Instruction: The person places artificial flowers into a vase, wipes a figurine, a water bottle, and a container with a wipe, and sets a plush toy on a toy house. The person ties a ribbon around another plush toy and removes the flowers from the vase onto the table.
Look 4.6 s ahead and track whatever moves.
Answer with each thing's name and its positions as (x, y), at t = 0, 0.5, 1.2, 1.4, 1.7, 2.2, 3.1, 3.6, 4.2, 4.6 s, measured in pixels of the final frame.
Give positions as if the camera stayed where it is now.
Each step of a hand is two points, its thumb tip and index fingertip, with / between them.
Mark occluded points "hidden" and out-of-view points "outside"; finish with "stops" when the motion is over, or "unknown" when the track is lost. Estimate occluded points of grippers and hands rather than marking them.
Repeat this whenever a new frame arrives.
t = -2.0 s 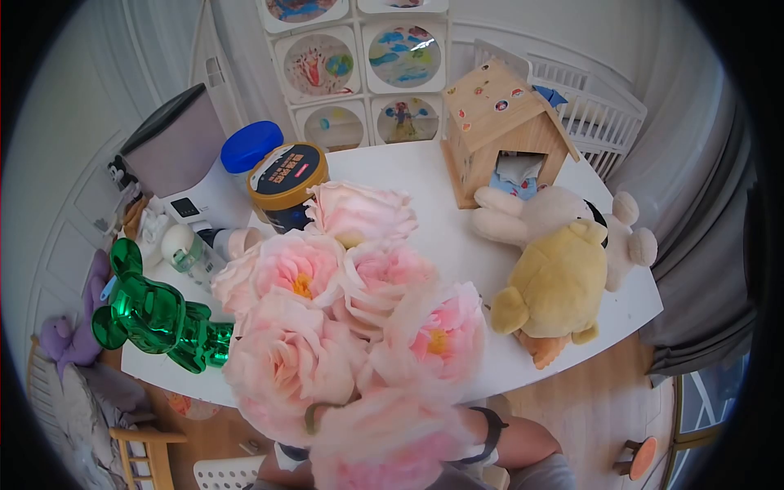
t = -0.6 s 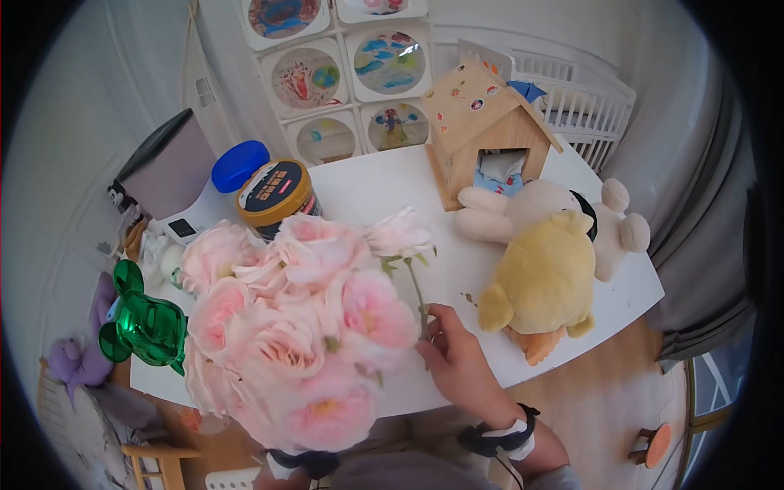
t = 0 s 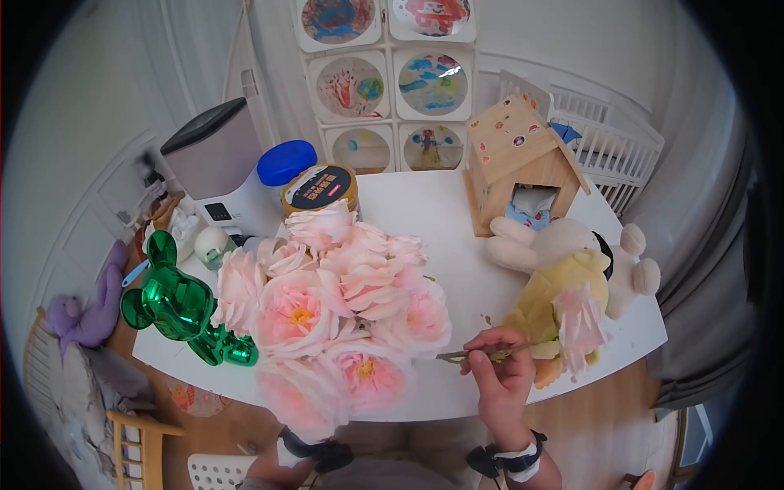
vase of pink artificial flowers: (333, 312) (341, 314) (337, 316) (336, 334) (336, 336) (337, 326) stops
pink artificial peony with yellow center: (578, 326) (655, 325) (481, 187) (326, 209) (319, 216) (308, 214) (256, 236) (300, 221) (306, 242) (312, 245)
left hand: (351, 365)/(340, 344) (348, 367)/(336, 346) (360, 364)/(347, 344) (365, 365)/(353, 344) (374, 366)/(362, 345) (383, 370)/(373, 348) (401, 376)/(393, 354) (409, 378)/(403, 356) (419, 380)/(415, 357) (425, 380)/(423, 358)
right hand: (469, 353)/(474, 338) (528, 366)/(531, 348) (399, 308)/(399, 282) (342, 308)/(350, 282) (344, 315)/(338, 287) (356, 293)/(366, 227) (301, 270)/(278, 219) (337, 262)/(328, 219) (342, 295)/(334, 249) (373, 289)/(342, 264)

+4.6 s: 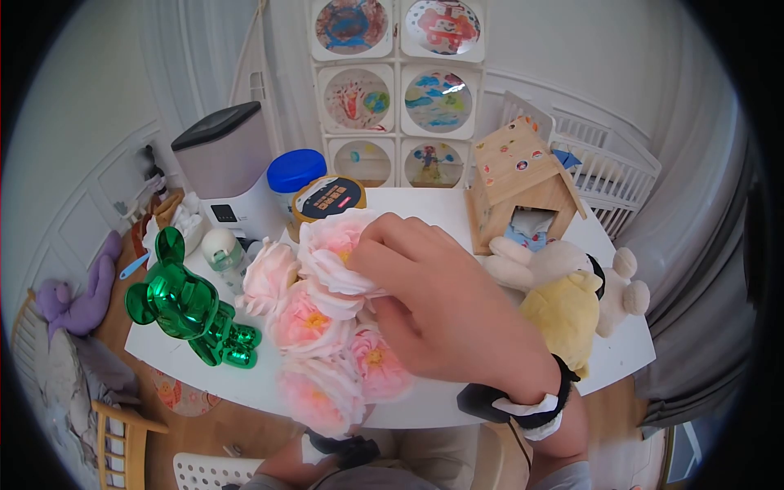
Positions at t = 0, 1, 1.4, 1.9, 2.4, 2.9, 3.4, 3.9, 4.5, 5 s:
vase of pink artificial flowers: (337, 331) (378, 321) (429, 313) (420, 315) (390, 320) (391, 317) (393, 316) (392, 315) (380, 306) (376, 304)
pink artificial peony with yellow center: (341, 255) (385, 258) (457, 239) (440, 247) (399, 249) (388, 249) (393, 249) (393, 248) (368, 252) (370, 249)
pale pink artificial rose: hidden hidden hidden hidden hidden hidden hidden (528, 390) (530, 379) (579, 351)
left hand: (423, 389)/(422, 367) (424, 392)/(424, 369) (393, 372)/(384, 340) (350, 340)/(349, 332) (347, 391)/(348, 382) (392, 425)/(389, 396) (400, 406)/(391, 371) (403, 396)/(403, 365) (376, 300)/(356, 274) (293, 369)/(260, 354)
right hand: (393, 298)/(370, 274) (401, 389)/(409, 343) (407, 387)/(415, 353) (413, 388)/(422, 353) (386, 421)/(385, 388) (387, 413)/(384, 383) (416, 411)/(414, 391) (510, 399)/(519, 363) (518, 393)/(521, 372) (567, 362)/(570, 327)

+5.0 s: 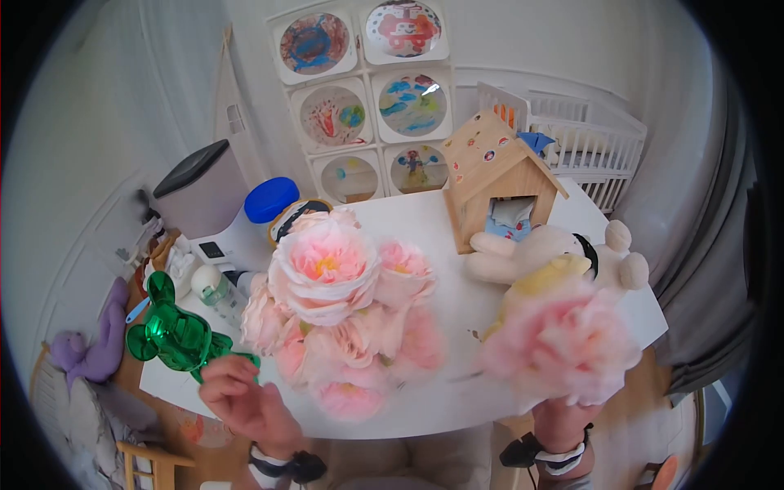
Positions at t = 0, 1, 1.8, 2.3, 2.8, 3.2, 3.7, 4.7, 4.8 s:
vase of pink artificial flowers: (345, 321) (345, 321) (345, 321) (345, 321) (349, 315) (336, 314) (318, 312) (327, 310) (331, 311)
pink artificial peony with yellow center: (325, 269) (283, 282) (298, 278) (287, 282) (298, 246) (307, 250) (318, 255) (339, 252) (341, 253)
pale pink artificial rose: (564, 343) (379, 222) (357, 259) (369, 256) (325, 299) (293, 293) (252, 284) (265, 286) (266, 289)
left hand: (267, 388)/(236, 376) (270, 317)/(260, 293) (290, 336)/(278, 294) (301, 421)/(270, 399) unknown
right hand: (537, 362)/(539, 323) (357, 274)/(349, 203) (360, 295)/(330, 253) (463, 345)/(474, 305) (371, 414)/(369, 373) (397, 397)/(397, 361) (351, 373)/(359, 329) (337, 371)/(355, 329) (340, 374)/(356, 334)

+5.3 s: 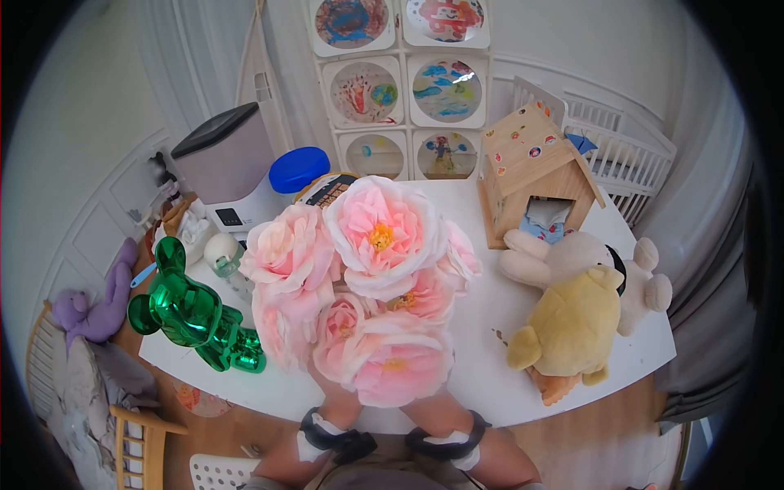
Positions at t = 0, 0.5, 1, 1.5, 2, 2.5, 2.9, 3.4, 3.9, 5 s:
vase of pink artificial flowers: (361, 296) (355, 295) (345, 303) (344, 311) (335, 313) (332, 313) (338, 314) (333, 312) (329, 310) (331, 306)
pink artificial peony with yellow center: (382, 235) (363, 245) (317, 272) (305, 278) (297, 289) (282, 313) (300, 294) (306, 292) (301, 295) (295, 293)
pale pink artificial rose: (289, 249) (278, 234) (295, 213) (306, 213) (309, 212) (310, 218) (320, 212) (319, 209) (314, 206) (306, 209)
left hand: (365, 359)/(350, 336) (339, 343)/(332, 317) unknown
right hand: (366, 362)/(392, 319) (400, 343)/(407, 316) (384, 363)/(400, 328) (387, 361)/(430, 300) (383, 370)/(422, 310) (392, 377)/(409, 323) (390, 373)/(420, 316) (399, 368)/(421, 317) (392, 371)/(418, 319) (401, 358)/(435, 315)

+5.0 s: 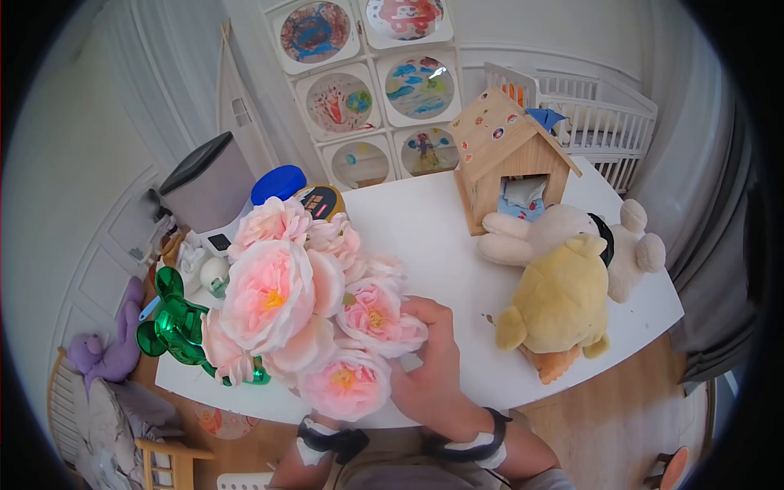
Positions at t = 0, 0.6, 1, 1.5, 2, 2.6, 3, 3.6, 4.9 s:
vase of pink artificial flowers: (309, 309) (323, 296) hidden hidden hidden hidden hidden (347, 301) (347, 301)
pink artificial peony with yellow center: (274, 300) (271, 293) hidden hidden hidden (321, 283) (326, 281) (313, 290) (303, 294)
pale pink artificial rose: (272, 224) (304, 213) hidden hidden hidden hidden hidden (320, 214) (320, 214)
right hand: (378, 350)/(400, 305) (372, 366)/(413, 323) (419, 336)/(433, 301) (427, 344)/(431, 318) (334, 331)/(276, 294) (350, 321)/(323, 305) (354, 322)/(333, 302) (346, 326)/(304, 304) (460, 257)/(445, 218)

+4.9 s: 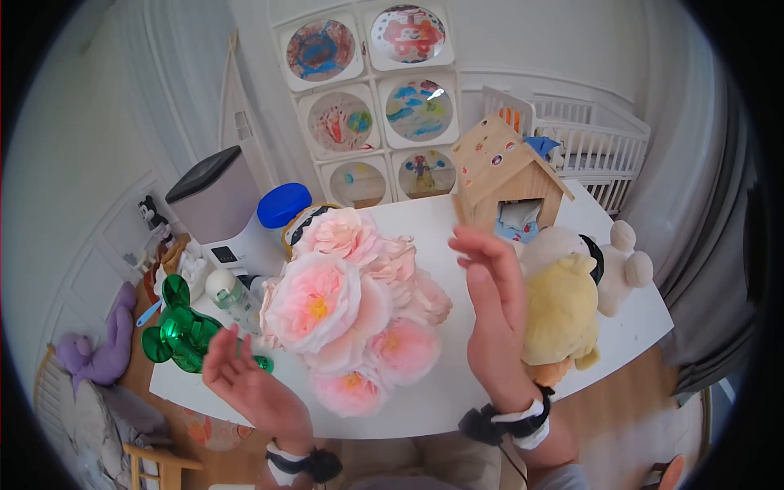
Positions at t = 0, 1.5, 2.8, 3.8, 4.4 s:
vase of pink artificial flowers: (355, 312) (377, 288) (378, 292) (363, 302) (363, 302)
pink artificial peony with yellow center: (318, 306) (318, 306) (306, 242) (315, 239) (321, 240)
pale pink artificial rose: (339, 236) (397, 253) (387, 257) (390, 261) (377, 255)
left hand: (254, 386)/(215, 344) (292, 263)/(275, 208) (308, 276)/(307, 249) (287, 265)/(287, 223) (320, 278)/(326, 243)
right hand: (468, 274)/(454, 239) (407, 360)/(420, 321) (368, 348)/(370, 318) (455, 315)/(481, 273) (393, 265)/(384, 249)

